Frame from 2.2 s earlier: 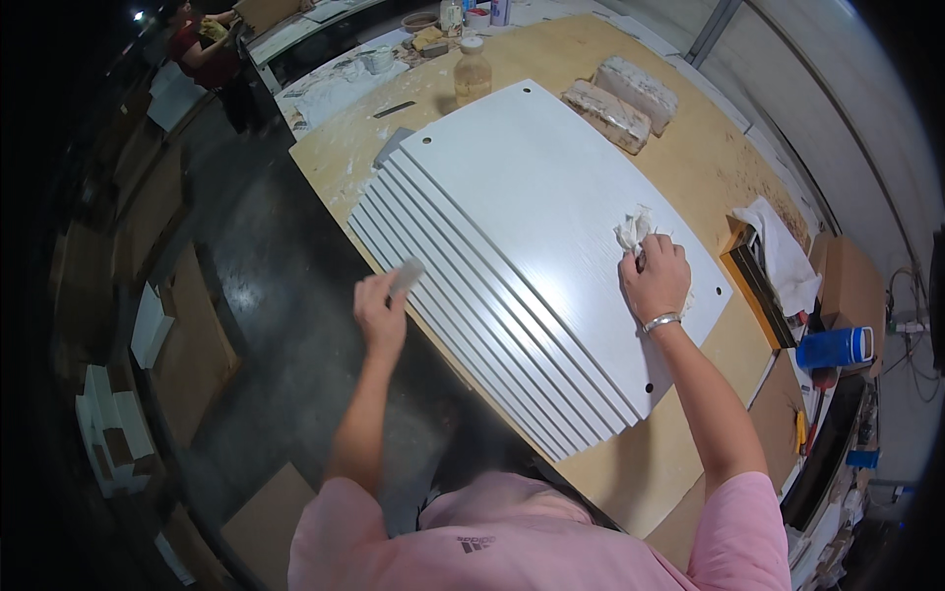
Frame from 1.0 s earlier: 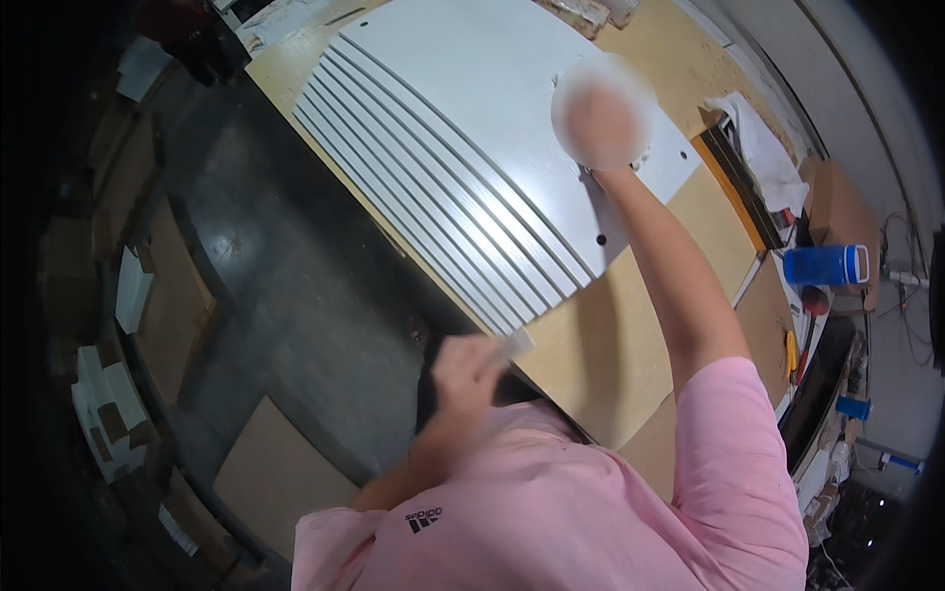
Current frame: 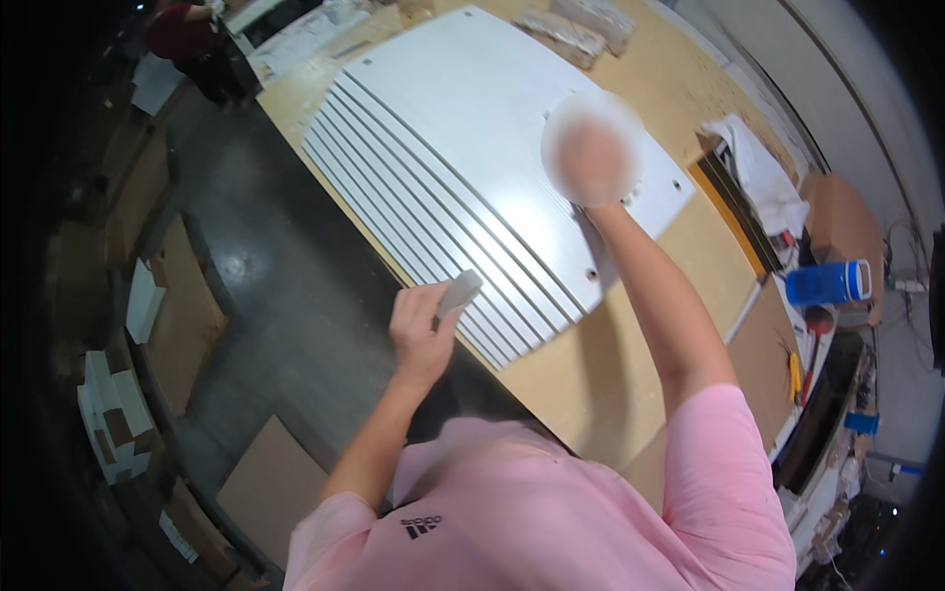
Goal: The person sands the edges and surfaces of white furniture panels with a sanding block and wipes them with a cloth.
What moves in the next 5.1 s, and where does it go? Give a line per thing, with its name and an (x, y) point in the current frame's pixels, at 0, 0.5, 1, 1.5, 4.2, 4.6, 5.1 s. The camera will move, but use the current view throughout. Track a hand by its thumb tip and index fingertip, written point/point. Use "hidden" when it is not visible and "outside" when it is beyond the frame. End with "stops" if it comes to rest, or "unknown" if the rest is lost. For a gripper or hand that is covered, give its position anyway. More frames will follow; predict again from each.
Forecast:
small grey sanding block: (459, 291) (308, 97) (301, 97) (296, 103) (300, 53) stops
crumpled white cloth: hidden (601, 141) (618, 149) (619, 150) (575, 291) (568, 317) (437, 234)
left hand: (451, 307)/(447, 285) (321, 130)/(316, 113) (310, 130)/(314, 112) (304, 137)/(309, 119) (544, 306)/(568, 289) (533, 321)/(567, 312) (466, 267)/(488, 238)
right hand: (564, 140)/(576, 134) (599, 166)/(608, 155) (612, 176)/(620, 163) (612, 173)/(622, 163) (602, 172)/(623, 148) stops

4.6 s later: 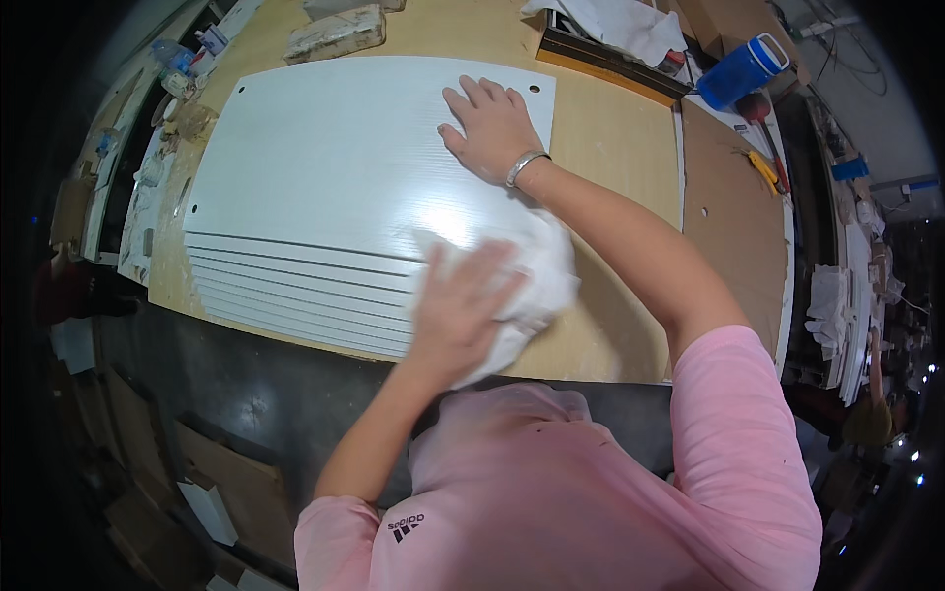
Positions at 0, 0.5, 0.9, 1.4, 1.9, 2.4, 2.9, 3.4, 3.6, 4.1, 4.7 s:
crumpled white cloth: (514, 290) (355, 306) (176, 269) (429, 274) (492, 401) (305, 277) (512, 312) (375, 310) (410, 299) (351, 293) (307, 265)
left hand: (486, 316)/(509, 288) (400, 311)/(396, 275) (175, 269)/(168, 248) (448, 316)/(445, 287) (553, 507)/(551, 474) (296, 289)/(290, 269) (511, 351)/(519, 330) (410, 353)/(398, 325) (394, 338)/(385, 313) (359, 333)/(340, 308) (341, 309)/(312, 283)
right hand: (444, 129)/(450, 92) (451, 129)/(455, 93) (460, 131)/(462, 93) (462, 130)/(464, 92) (457, 126)/(460, 89) (456, 123)/(461, 90) (458, 121)/(463, 88) (458, 120)/(463, 88) (458, 120)/(463, 88) (472, 114)/(473, 83) (550, 318)/(550, 297)

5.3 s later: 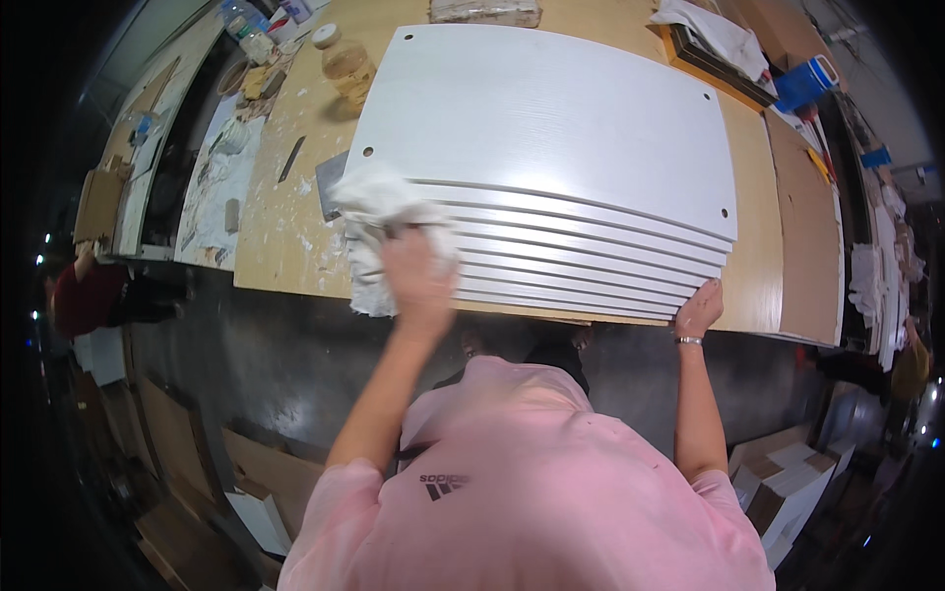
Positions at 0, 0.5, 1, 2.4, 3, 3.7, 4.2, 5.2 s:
crumpled white cloth: (387, 225) (584, 221) (705, 228) (515, 220) (379, 231) (374, 250) (297, 202) (277, 177)
left hand: (444, 265)/(419, 235) (581, 257)/(604, 216) (675, 258)/(718, 247) (493, 267)/(515, 235) (368, 262)/(373, 232) (405, 287)/(404, 252) (302, 212)/(295, 179) (461, 73)/(463, 57)
right hand: (711, 278)/(701, 287) (707, 278)/(695, 282) (702, 278)/(690, 282) (731, 211)/(719, 221) stops

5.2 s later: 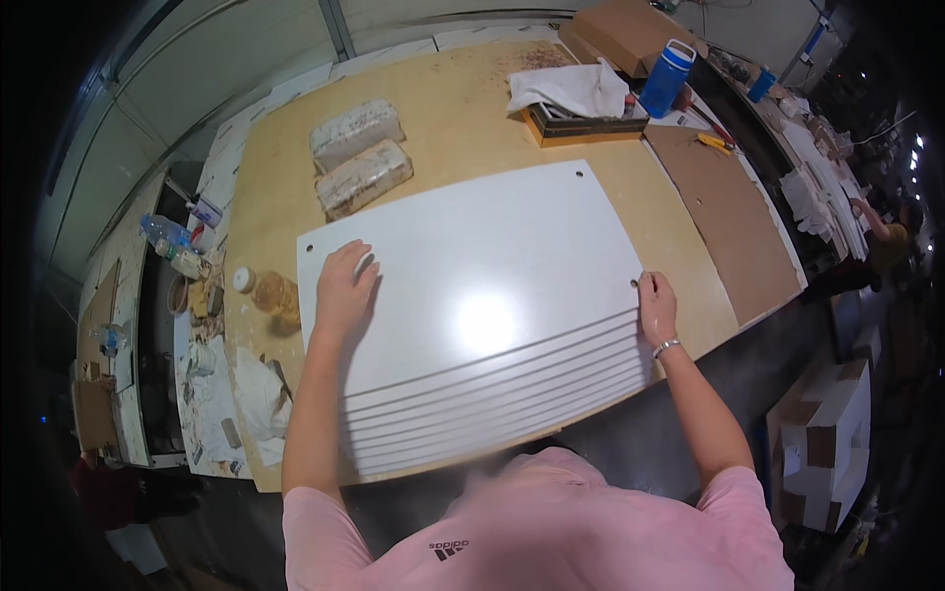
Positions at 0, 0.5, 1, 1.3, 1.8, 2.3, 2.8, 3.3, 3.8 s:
stack of white panels: (480, 310) (471, 307) (470, 307) (480, 313) (499, 339) (508, 355) (504, 351) (508, 346) (498, 356)
bottle of amber liquid with white cap: (272, 293) (272, 297) (235, 304) (238, 285) stops
left hand: (374, 264)/(369, 246) (264, 286)/(243, 280) (217, 288)/(209, 289) (288, 230)/(284, 233) (407, 233)/(384, 266) (422, 253)/(394, 287) (288, 365)/(299, 362) (333, 405)/(337, 398) (382, 464)/(374, 444)
right hand: (653, 272)/(653, 276) (534, 167)/(543, 172) (507, 183)/(542, 203) (515, 188)/(544, 209) (518, 213)/(547, 233) (527, 237)/(558, 253) (641, 217)/(627, 226) (651, 272)/(619, 283) (626, 249)/(601, 260)

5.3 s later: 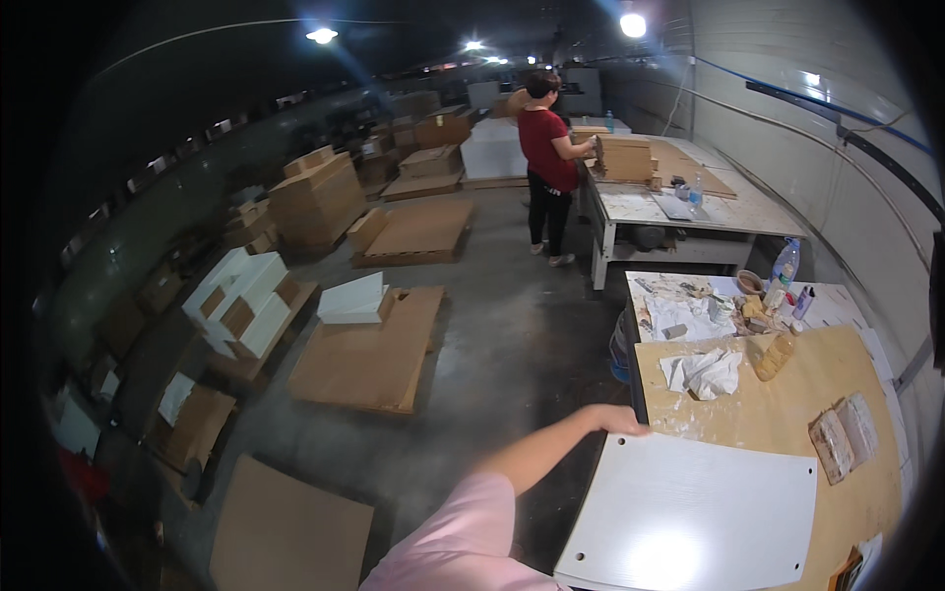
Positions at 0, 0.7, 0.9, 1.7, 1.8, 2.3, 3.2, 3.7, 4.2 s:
stack of white panels: (691, 520) (708, 566) (697, 573) outside outside outside outside (705, 567) (710, 547)
left hand: (652, 433)/(627, 439) (650, 494)/(649, 496) (636, 538)/(637, 540) outside (715, 549)/(714, 546) (795, 523)/(776, 515) (764, 496)/(754, 491) (711, 446)/(702, 441) (679, 422)/(676, 413)

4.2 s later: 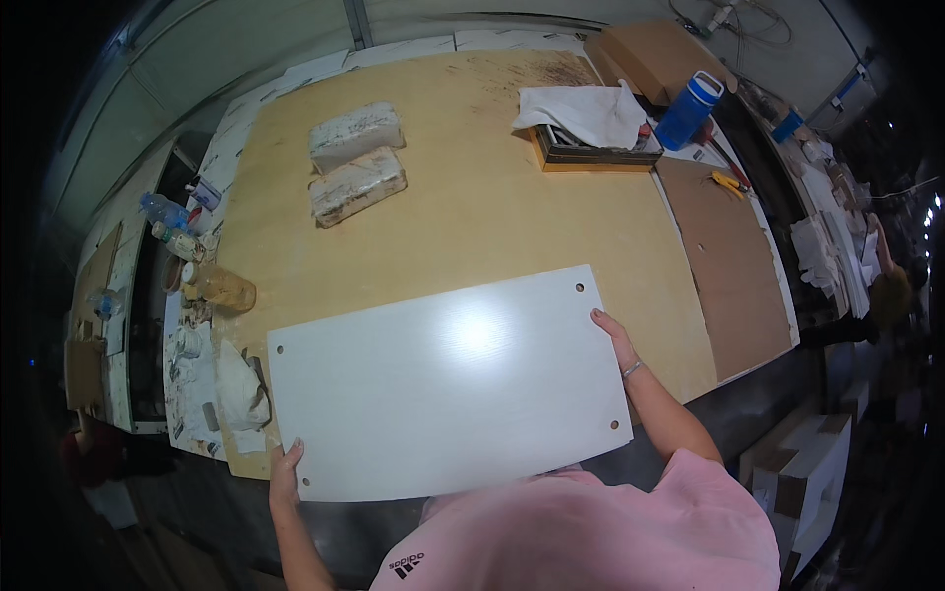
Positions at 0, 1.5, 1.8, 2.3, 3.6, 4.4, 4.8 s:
stack of white panels: (447, 390) (443, 392) (447, 392) (439, 385) (442, 362) (426, 365) (426, 360)
left hand: (300, 442)/(293, 429) (279, 445)/(290, 442) (280, 444)/(291, 441) (281, 439)/(290, 432) (293, 427)/(297, 429) (278, 392)/(281, 395) (279, 389)/(285, 396)
right hand: (594, 309)/(572, 311) (612, 398)/(621, 383) (614, 384)/(618, 375) (618, 384)/(617, 385) (612, 385)/(608, 397) (616, 343)/(618, 346) (615, 343)/(617, 350)

